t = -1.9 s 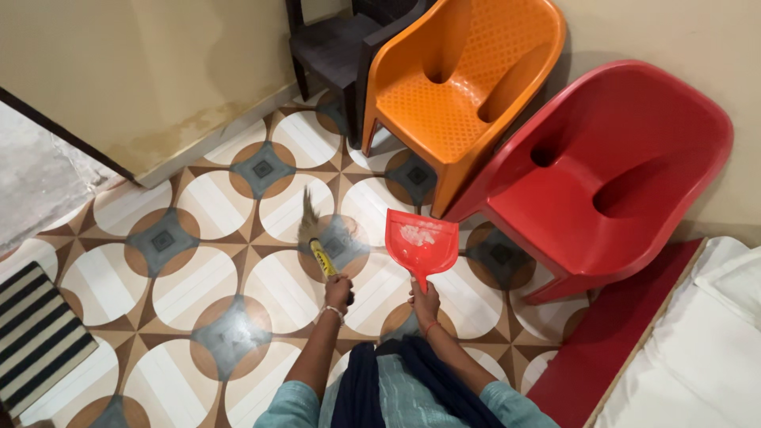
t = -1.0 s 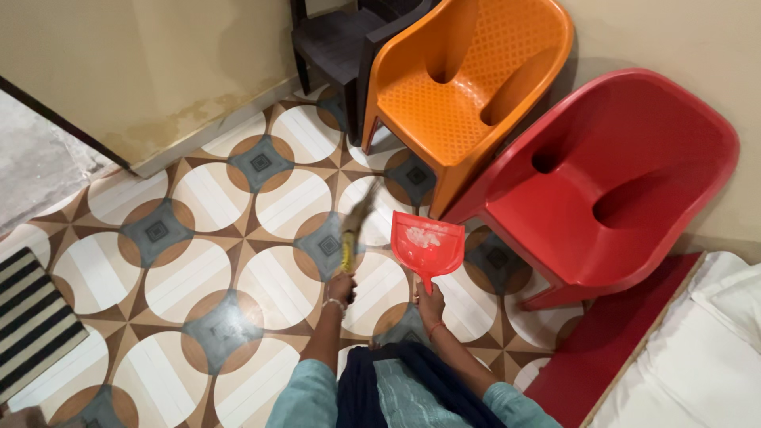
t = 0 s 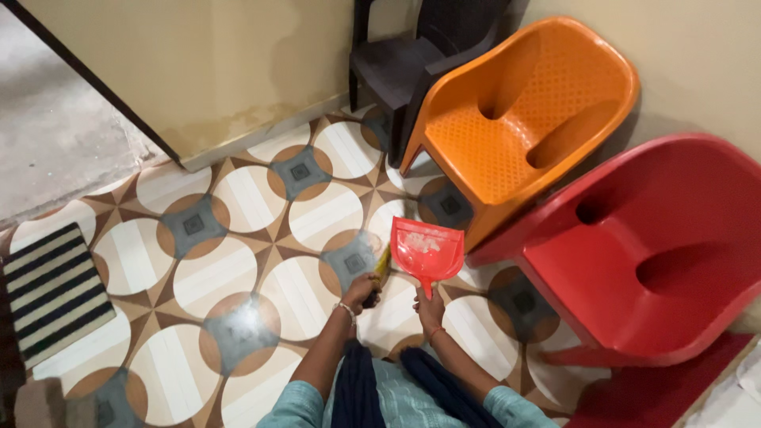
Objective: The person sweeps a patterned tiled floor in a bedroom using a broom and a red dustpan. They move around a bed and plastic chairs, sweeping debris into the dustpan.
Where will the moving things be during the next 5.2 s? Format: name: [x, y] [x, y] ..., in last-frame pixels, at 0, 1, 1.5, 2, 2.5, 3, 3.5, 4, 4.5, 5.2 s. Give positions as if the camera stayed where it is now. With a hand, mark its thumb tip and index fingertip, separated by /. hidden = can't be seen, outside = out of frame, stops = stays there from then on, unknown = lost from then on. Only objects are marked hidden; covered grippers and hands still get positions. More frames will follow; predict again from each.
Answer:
grass broom with yellow handle: [384, 262] [273, 207] [331, 194] [256, 208] [285, 176] [334, 185] [265, 188] [321, 149] [331, 144] [310, 129]
red plastic dustpan: [427, 253] [386, 207] [372, 198] [360, 191] [380, 187] [387, 189] [377, 181] [388, 166] [384, 130] [386, 118]
left hand: [384, 286]/[384, 273] [307, 232]/[301, 229] [325, 239]/[319, 224] [274, 248]/[257, 239] [314, 211]/[302, 202] [333, 220]/[333, 211] [288, 213]/[288, 209] [335, 179]/[336, 175] [336, 177]/[335, 172] [342, 157]/[328, 156]
right hand: [416, 281]/[416, 286] [375, 232]/[378, 241] [362, 222]/[365, 230] [352, 215]/[356, 223] [369, 210]/[371, 219] [375, 212]/[376, 221] [366, 205]/[368, 214] [377, 186]/[379, 196] [377, 150]/[379, 159] [385, 137]/[387, 146]

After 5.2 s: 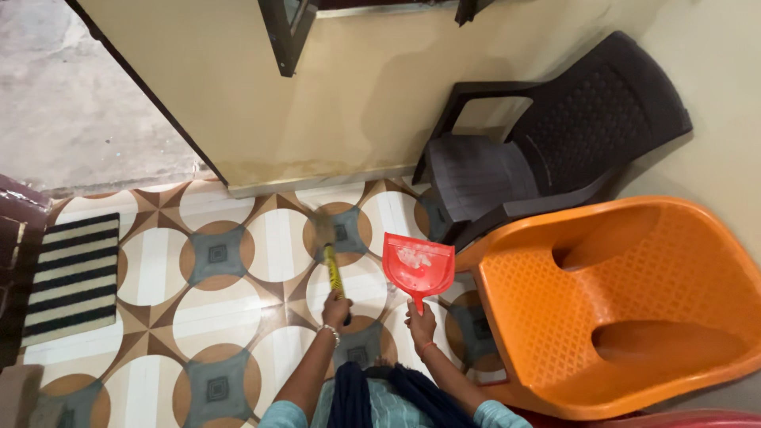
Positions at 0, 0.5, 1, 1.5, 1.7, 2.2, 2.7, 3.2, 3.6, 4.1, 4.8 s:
grass broom with yellow handle: [329, 250] [399, 271] [313, 250] [286, 271] [326, 281] [304, 347] [251, 363] [344, 318] [329, 302] [272, 286] [311, 267]
red plastic dustpan: [419, 269] [438, 268] [425, 265] [381, 277] [374, 287] [363, 329] [358, 339] [369, 283] [371, 258] [354, 233] [320, 221]
left hand: [353, 298]/[340, 283] [403, 288]/[402, 274] [331, 294]/[320, 283] [319, 329]/[305, 316] [340, 346]/[332, 329] [322, 407]/[310, 389] [295, 413]/[276, 402] [354, 362]/[344, 342] [340, 350]/[331, 336] [314, 320]/[296, 313] [313, 308]/[304, 293]
right hand: [408, 295]/[408, 301] [426, 294]/[425, 298] [417, 294]/[417, 299] [379, 309]/[382, 315] [374, 320]/[378, 323] [369, 364]/[373, 367] [364, 373]/[370, 372] [375, 315]/[378, 318] [379, 284]/[382, 289] [366, 261]/[369, 264] [331, 246]/[336, 250]

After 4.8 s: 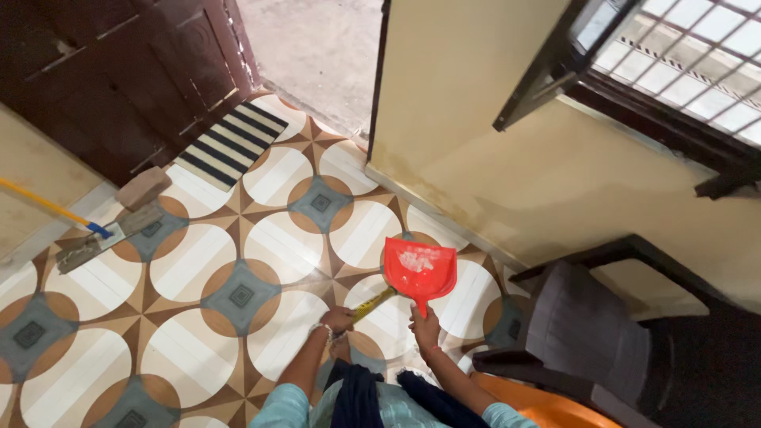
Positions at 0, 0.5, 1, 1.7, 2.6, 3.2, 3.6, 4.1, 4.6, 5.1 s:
grass broom with yellow handle: [383, 296] [321, 220] [329, 217] [314, 230] [201, 302] [278, 250] [281, 224] [219, 301] [210, 255] [104, 283]
red plastic dustpan: [420, 271] [391, 236] [368, 224] [360, 225] [319, 232] [362, 213] [355, 217] [297, 232] [257, 232] [167, 253]
left hand: [358, 328]/[361, 309] [317, 265]/[316, 254] [316, 249]/[318, 236] [301, 266]/[304, 257] [257, 291]/[240, 310] [323, 254]/[309, 264] [305, 255]/[307, 257] [265, 310]/[267, 315] [257, 279]/[250, 285] [158, 308]/[141, 313]
right hand: [411, 299]/[412, 302] [384, 263]/[385, 270] [363, 249]/[367, 257] [357, 251]/[361, 259] [323, 260]/[328, 261] [364, 236]/[368, 242] [364, 243]/[368, 247] [314, 258]/[317, 258] [274, 256]/[279, 254] [188, 275]/[201, 271]

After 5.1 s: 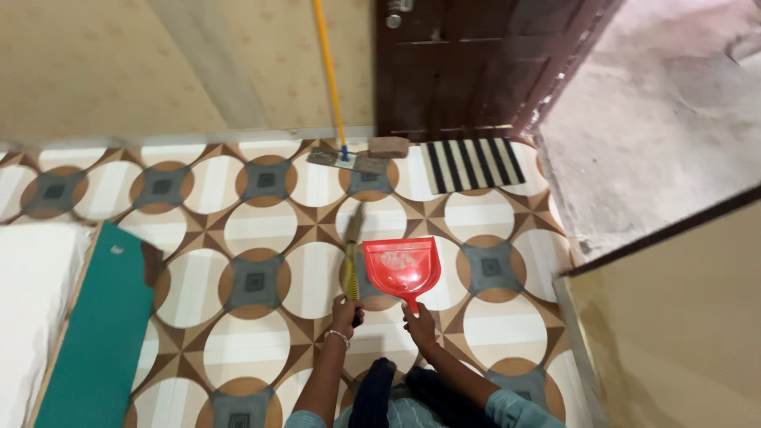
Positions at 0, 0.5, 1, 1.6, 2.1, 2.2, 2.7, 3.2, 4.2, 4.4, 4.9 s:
grass broom with yellow handle: [352, 250] [258, 301] [321, 256] [318, 256] [238, 266] [242, 266] [318, 217] [352, 229] [331, 239] [378, 244] [422, 256]
red plastic dustpan: [402, 269] [361, 251] [373, 245] [346, 234] [336, 229] [344, 226] [377, 215] [368, 202] [406, 249] [431, 272] [457, 285]
left hand: [363, 301]/[349, 289] [304, 304]/[282, 313] [347, 292]/[333, 282] [322, 277]/[316, 274] [274, 278]/[261, 285] [283, 278]/[266, 283] [348, 251]/[333, 244] [353, 246]/[348, 236] [359, 282]/[343, 272] [398, 286]/[385, 271] [414, 292]/[411, 291]
right hand: [401, 301]/[406, 301] [364, 282]/[368, 284] [372, 274]/[377, 277] [348, 262]/[354, 267] [340, 256]/[343, 262] [346, 255]/[351, 260] [375, 242]/[379, 249] [367, 229]/[371, 235] [398, 276]/[400, 282] [420, 299]/[422, 307] [442, 312]/[442, 320]

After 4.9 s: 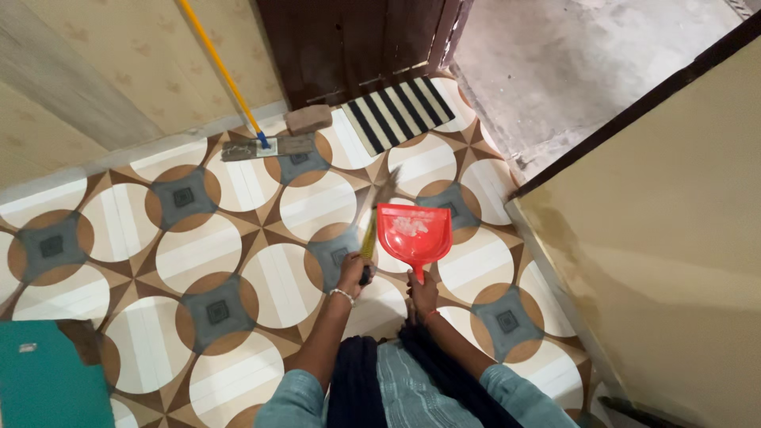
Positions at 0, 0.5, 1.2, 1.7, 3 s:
grass broom with yellow handle: [373, 218] [319, 252] [447, 230] [416, 200] [436, 288]
red plastic dustpan: [415, 235] [430, 235] [489, 236] [477, 224] [467, 265]
left hand: [375, 256]/[372, 255] [366, 267]/[346, 270] [458, 264]/[448, 259] [397, 229]/[396, 231] [435, 304]/[435, 308]
right hand: [408, 266]/[409, 273] [425, 264]/[425, 267] [478, 262]/[475, 268] [468, 253]/[466, 258] [461, 293]/[460, 296]

